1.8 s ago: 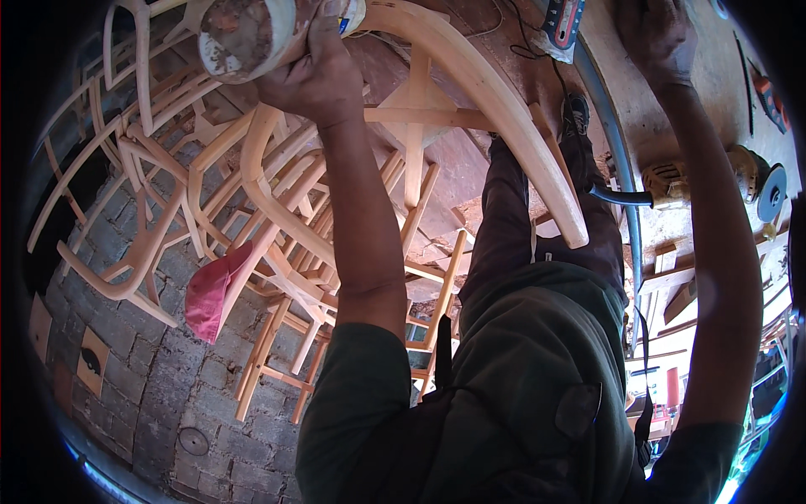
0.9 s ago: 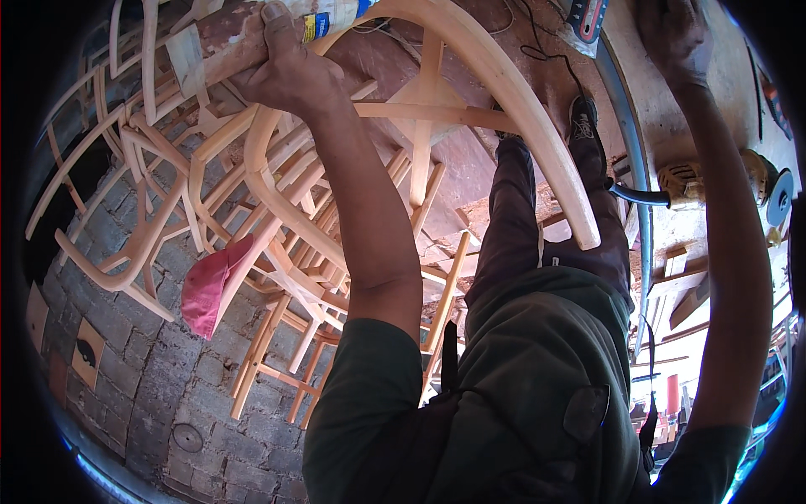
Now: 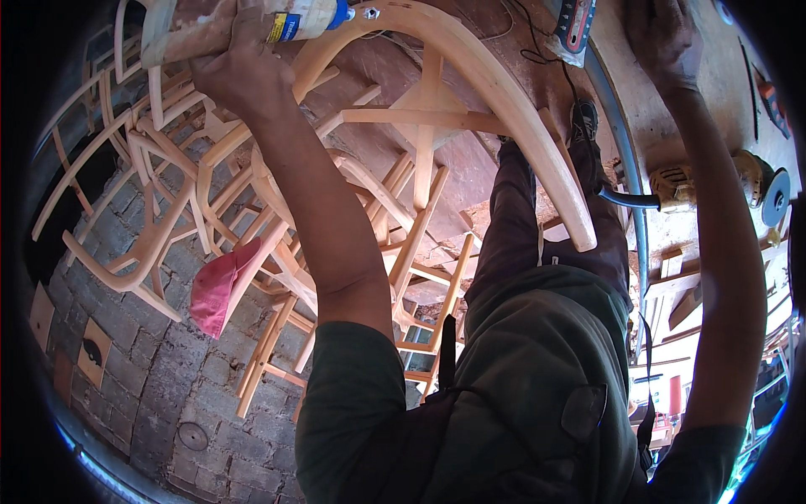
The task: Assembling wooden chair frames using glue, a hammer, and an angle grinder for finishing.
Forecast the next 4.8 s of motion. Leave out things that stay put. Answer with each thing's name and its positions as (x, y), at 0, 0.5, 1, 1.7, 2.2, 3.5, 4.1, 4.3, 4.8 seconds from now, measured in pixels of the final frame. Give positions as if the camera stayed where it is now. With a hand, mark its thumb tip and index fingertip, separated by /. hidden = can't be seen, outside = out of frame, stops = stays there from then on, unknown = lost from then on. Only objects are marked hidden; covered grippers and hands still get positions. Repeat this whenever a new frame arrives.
glue bottle with blue cap: (242, 23) (275, 23) (204, 47) hidden hidden hidden hidden hidden hidden
left hand: (251, 2)/outside (291, 6)/(269, 6) (161, 67)/(165, 63) unknown
right hand: outside outside outside (609, 8)/outside (603, 19)/(612, 1) outside stops

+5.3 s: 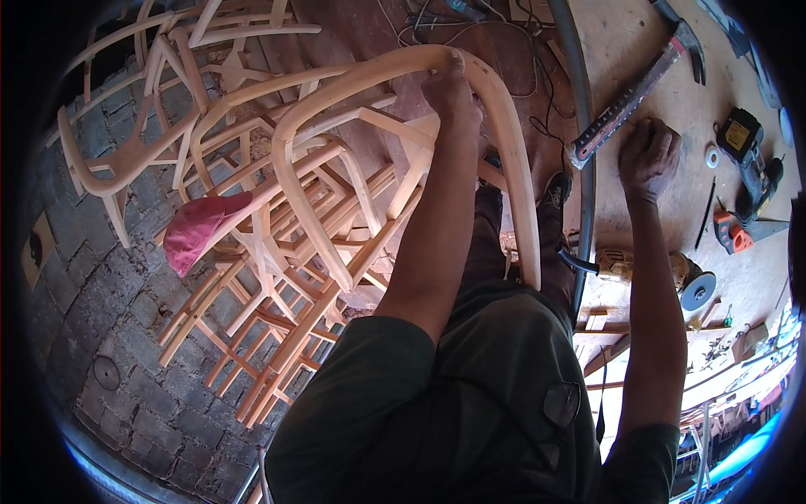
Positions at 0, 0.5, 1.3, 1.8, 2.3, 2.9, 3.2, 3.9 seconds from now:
left hand: (457, 50)/(454, 55) (439, 75)/(419, 57) (551, 80)/(549, 64) (495, 100)/(468, 55) (523, 137)/(500, 88) (630, 120)/(633, 114) (583, 118)/(578, 103) (433, 59)/(431, 41)
right hand: (642, 121)/(649, 118) (642, 123)/(649, 119) (632, 121)/(639, 116) (639, 121)/(644, 118) (649, 126)/(654, 123) (639, 118)/(648, 116) (615, 128)/(626, 126) (470, 59)/(475, 54)

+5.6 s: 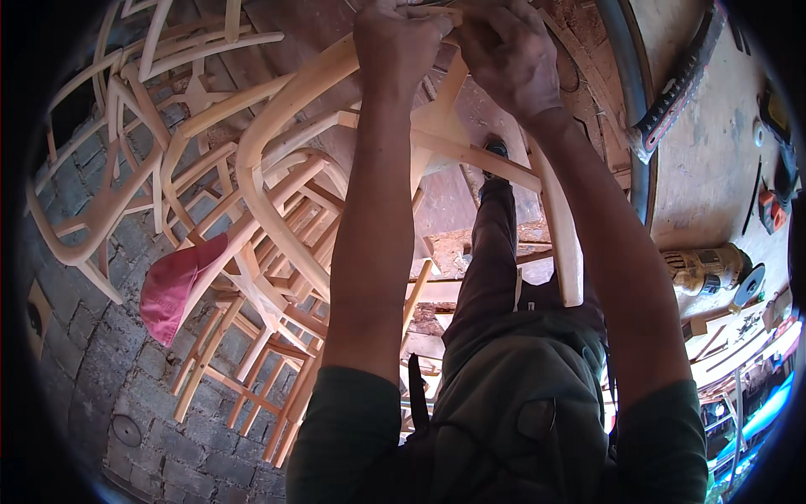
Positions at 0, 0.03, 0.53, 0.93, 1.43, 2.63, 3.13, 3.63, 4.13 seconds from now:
left hand: (450, 10)/outside (449, 9)/outside (448, 12)/outside (451, 18)/outside (441, 18)/outside (342, 151)/(342, 114) (500, 210)/(493, 191) (459, 229)/(457, 219) (436, 235)/(436, 235)
right hand: (478, 25)/(478, 3) (476, 25)/(477, 2) (475, 27)/(475, 7) (466, 24)/(462, 6) (466, 23)/(464, 7) (712, 490)/(731, 455) outside outside outside

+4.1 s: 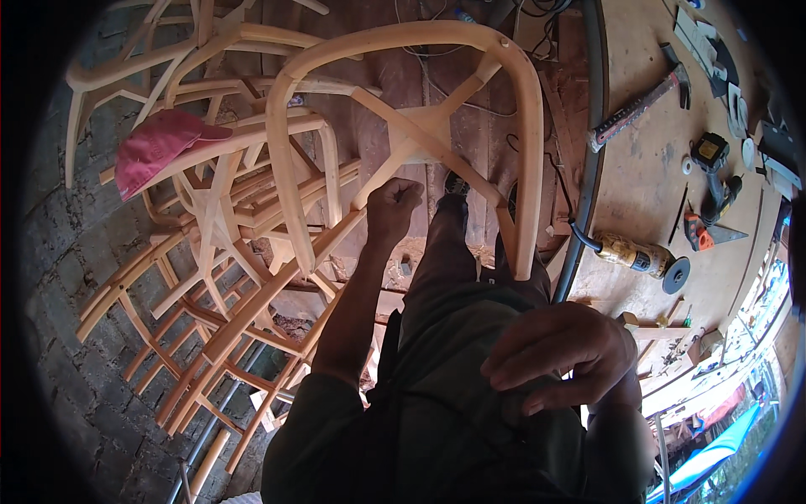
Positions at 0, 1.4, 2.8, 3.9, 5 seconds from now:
black-framed eyeglasses: hidden hidden hidden (611, 347) (593, 286)
left hand: (420, 188)/(418, 191) (426, 177)/(417, 168) (448, 190)/(439, 179) (580, 339)/(637, 307) (556, 280)/(581, 192)
right hand: (530, 410)/(502, 381) (560, 501)/outside unknown

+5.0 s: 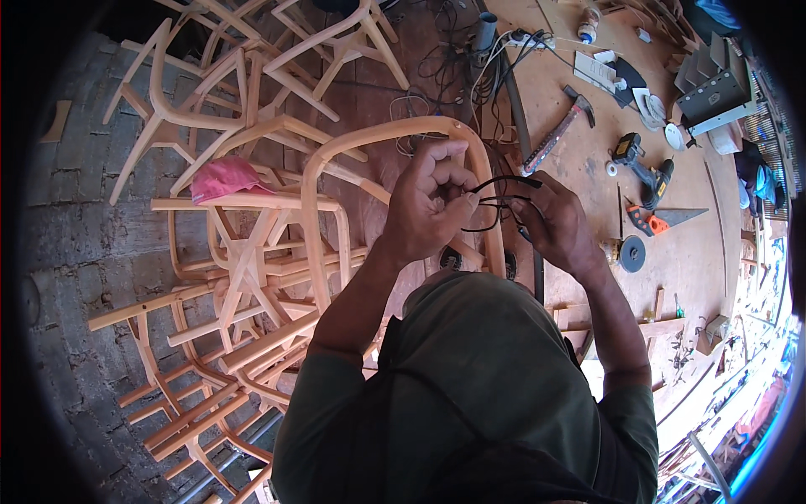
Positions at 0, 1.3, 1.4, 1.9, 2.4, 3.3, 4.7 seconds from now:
black-framed eyeglasses: (500, 204) (508, 369) (517, 342) (530, 334) (608, 333) hidden hidden
left hand: (472, 198)/(462, 149) (314, 431)/(179, 342) (322, 428)/(186, 349) (282, 392)/(179, 256) (301, 404)/(168, 292) (329, 159)/(315, 106) (456, 134)/(458, 128)
right hand: (518, 204)/(521, 197) (658, 475)/(712, 395) (654, 446)/(685, 367) (676, 439)/(674, 376) (702, 396)/(708, 365) (583, 150)/(575, 123) (462, 161)/(486, 159)

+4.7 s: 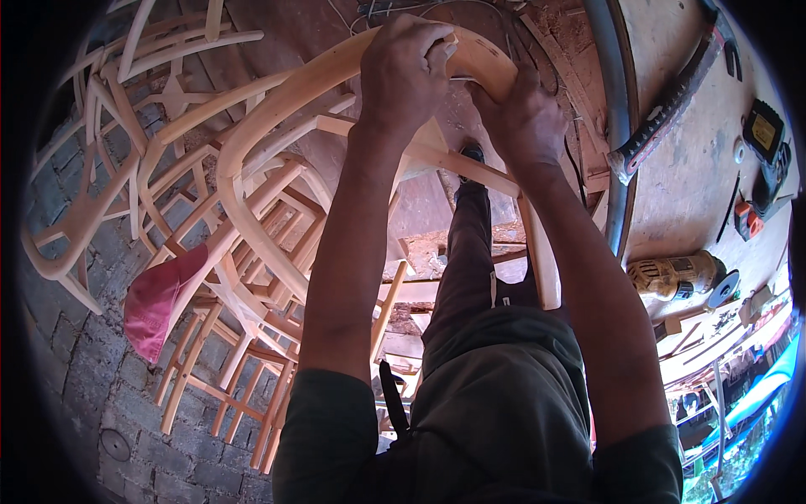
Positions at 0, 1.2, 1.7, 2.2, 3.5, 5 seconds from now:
left hand: (446, 45)/(448, 31) (439, 52)/(450, 33) (441, 49)/(439, 31) outside/(326, 11) outside/(327, 7) outside

